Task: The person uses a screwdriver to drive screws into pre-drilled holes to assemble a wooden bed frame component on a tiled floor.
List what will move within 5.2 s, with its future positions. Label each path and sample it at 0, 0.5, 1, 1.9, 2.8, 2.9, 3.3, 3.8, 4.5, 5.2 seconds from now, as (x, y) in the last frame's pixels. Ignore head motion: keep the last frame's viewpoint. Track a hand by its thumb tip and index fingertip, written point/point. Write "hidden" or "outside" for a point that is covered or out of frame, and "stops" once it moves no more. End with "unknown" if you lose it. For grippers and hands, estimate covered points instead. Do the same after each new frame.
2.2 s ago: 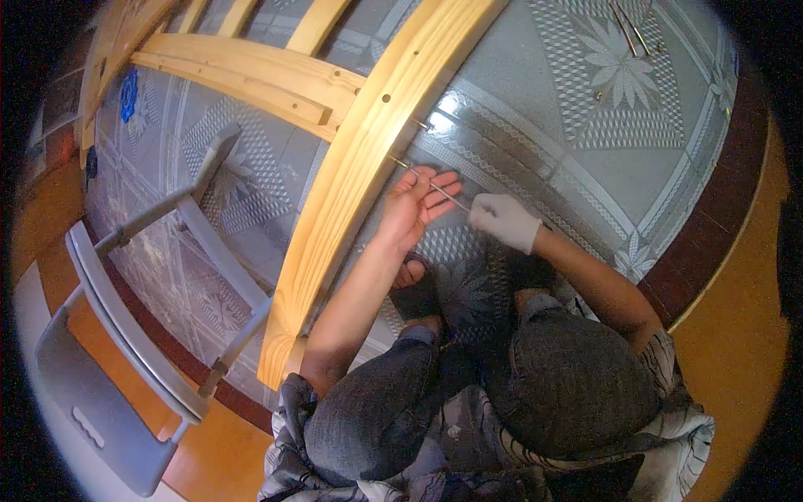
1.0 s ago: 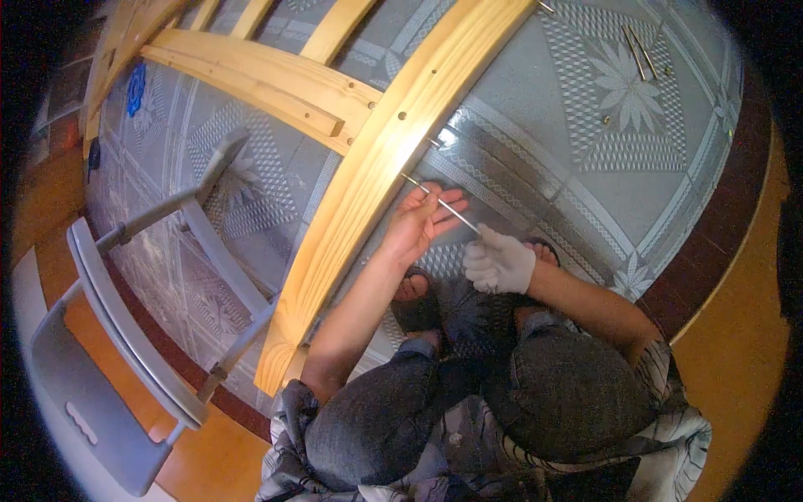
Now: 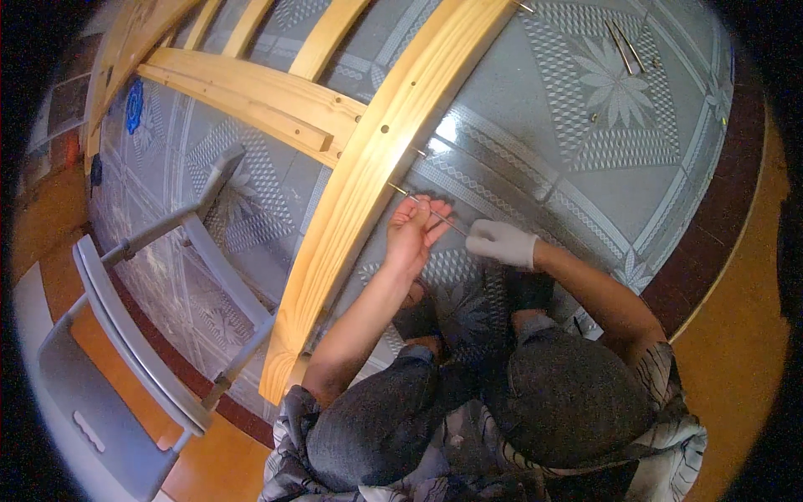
L-shaped metal hex key: (445, 221) (443, 221) (465, 221) (465, 183) (466, 185) (471, 181) (477, 176) (476, 180) (495, 181) hidden
long brass bolt: (422, 153) (422, 153) (422, 153) (423, 155) (423, 155) (422, 154) (435, 157) (438, 156) (438, 161) (438, 165)
left hand: (424, 203)/(429, 201) (422, 205)/(430, 200) (450, 203)/(459, 207) (445, 161)/(453, 165) (445, 162)/(451, 163) (444, 160)/(450, 158) (453, 156)/(456, 156) (453, 151)/(460, 154) (439, 149)/(458, 151) (369, 228)/(332, 189)
right hand: (467, 247)/(483, 247) (458, 247)/(468, 244) (483, 249)/(492, 243) (480, 188)/(492, 207) (485, 197)/(495, 209) (488, 194)/(508, 198) (499, 185)/(499, 203) (499, 186)/(494, 203) (520, 185)/(520, 173) (434, 149)/(438, 160)

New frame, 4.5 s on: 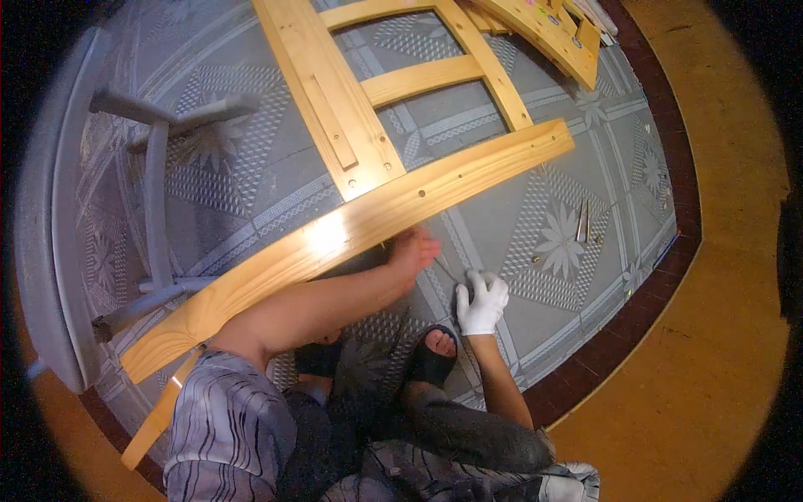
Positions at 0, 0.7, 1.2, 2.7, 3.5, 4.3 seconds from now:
long thick wooden bed post: (389, 210) (391, 214) (398, 240) (396, 271) (380, 299) (380, 297)
slatted wooden bed panel: (351, 94) (351, 94) (350, 96) (356, 105) (341, 133) (336, 131)
L-shaped metal hex key: (449, 274) hidden hidden (480, 293) stops
left hand: (422, 227)/(430, 235) (346, 259)/(341, 207) (348, 284)/(345, 227) (357, 311)/(354, 255) (337, 343)/(332, 288) (340, 344)/(329, 286)
right hand: (465, 285)/(471, 276) (419, 224)/(414, 234) (420, 251)/(420, 248) (426, 278)/(424, 268) (411, 306)/(410, 303) (430, 254)/(411, 243)

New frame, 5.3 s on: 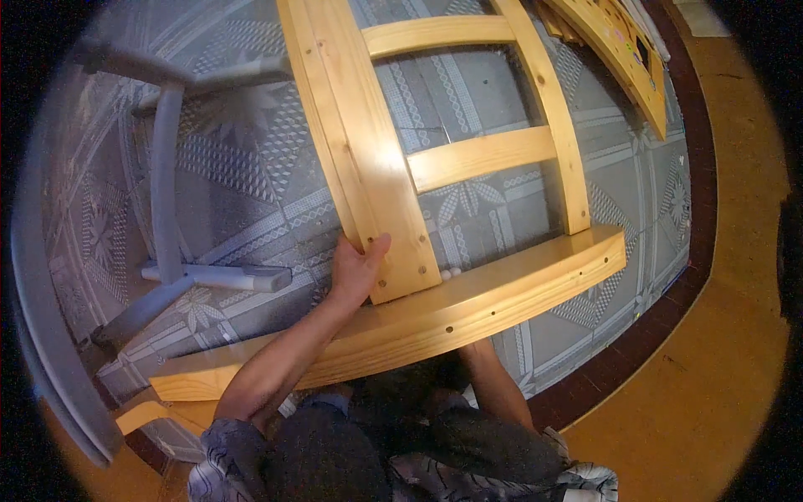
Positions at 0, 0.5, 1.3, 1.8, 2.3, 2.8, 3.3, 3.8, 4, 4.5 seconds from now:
long thick wooden bed post: (420, 326) (431, 315) (409, 231) (427, 288) (439, 297) (424, 289) (417, 281) (409, 288) (399, 283) (451, 270)
slatted wooden bed panel: (389, 151) (391, 128) (395, 69) (397, 62) (396, 56) (414, 53) (413, 53) (408, 43) (413, 41) (426, 50)
long brass bolt: hidden hidden hidden hidden (394, 260) (410, 325) (402, 317) (397, 323) (394, 318) (418, 318)
long brass bolt: hidden hidden hidden hidden (438, 250) (448, 316) (440, 309) (435, 316) (429, 309) (442, 310)
left hand: (383, 238)/(377, 234) (370, 219)/(366, 220) (389, 130)/(378, 140) (381, 123)/(368, 132) (381, 122)/(364, 134) (406, 116)/(390, 136) (404, 117)/(391, 138) (395, 116)/(378, 130) (393, 117)/(370, 128) (435, 306)/(439, 247)
right hand: (449, 290)/(440, 277) (475, 255)/(472, 262) (528, 188)/(508, 173) (534, 213)/(524, 234) (542, 215)/(530, 241) (524, 241)/(515, 261) (521, 244)/(508, 255) (507, 247)/(497, 245) (504, 240)/(496, 240) (508, 236)/(501, 224)

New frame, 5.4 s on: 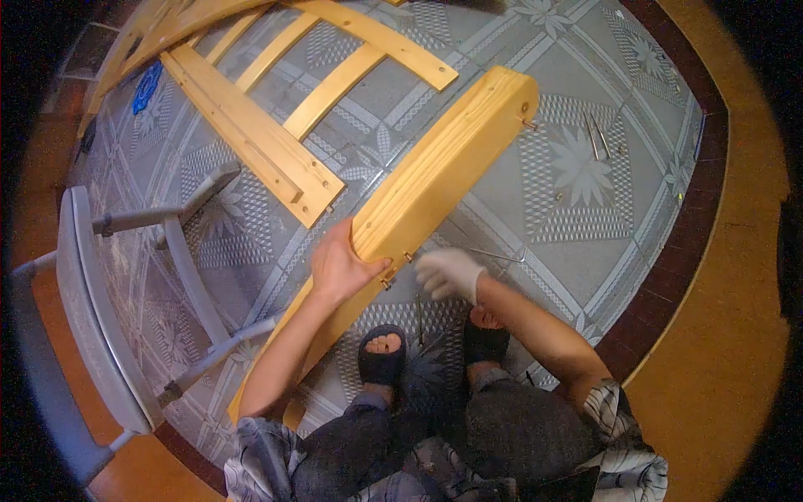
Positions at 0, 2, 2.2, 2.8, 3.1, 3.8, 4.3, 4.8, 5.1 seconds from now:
long thick wooden bed post: (389, 232) (404, 255) (400, 257) (392, 244) (385, 241) (367, 220) (353, 219) (330, 287) (281, 273)
long brass bolt: (386, 282) hidden hidden hidden hidden hidden hidden hidden (281, 259)
long brass bolt: (409, 257) (404, 216) (405, 219) (406, 209) (401, 206) (356, 183) (318, 204) (283, 224) (266, 235)
left hand: (382, 259)/(357, 223) (394, 288)/(370, 250) (400, 295)/(376, 255) (396, 287)/(369, 246) (387, 289)/(364, 243) (362, 277)/(331, 229) (351, 276)/(313, 231) (326, 337)/(286, 295) (286, 321)/(247, 284)
right hand: (423, 254)/(420, 264) (418, 277)/(422, 274) (423, 279)/(420, 284) (429, 273)/(423, 267) (421, 270)/(426, 262) (392, 247)/(393, 235) (380, 242)/(380, 229) (362, 295)/(357, 281) (321, 281)/(320, 270)

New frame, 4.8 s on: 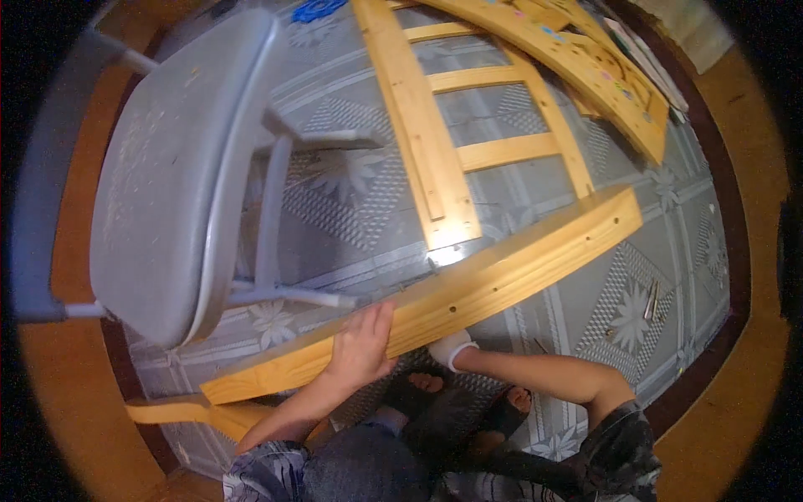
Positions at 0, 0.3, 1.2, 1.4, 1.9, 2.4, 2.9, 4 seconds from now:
long thick wooden bed post: (427, 314) (394, 276) (390, 255) stops
long brass bolt: hidden (370, 256) (391, 287) (395, 292) (400, 296) (400, 293) (399, 292) (394, 288)
long brass bolt: (420, 235) (397, 233) (423, 267) stops
left hand: (393, 354)/(392, 299) (365, 320)/(355, 265) (371, 251)/(365, 256) (376, 246)/(374, 249) (375, 249)/(374, 251) (373, 249)/(368, 253) (377, 249)/(373, 254) (378, 253)/(377, 259)
right hand: (423, 331)/(422, 316) (399, 299)/(399, 288) (395, 285)/(390, 297) (405, 291)/(392, 300) (400, 299)/(398, 309) (402, 297)/(405, 303) (404, 293)/(402, 303) (399, 286)/(394, 298)

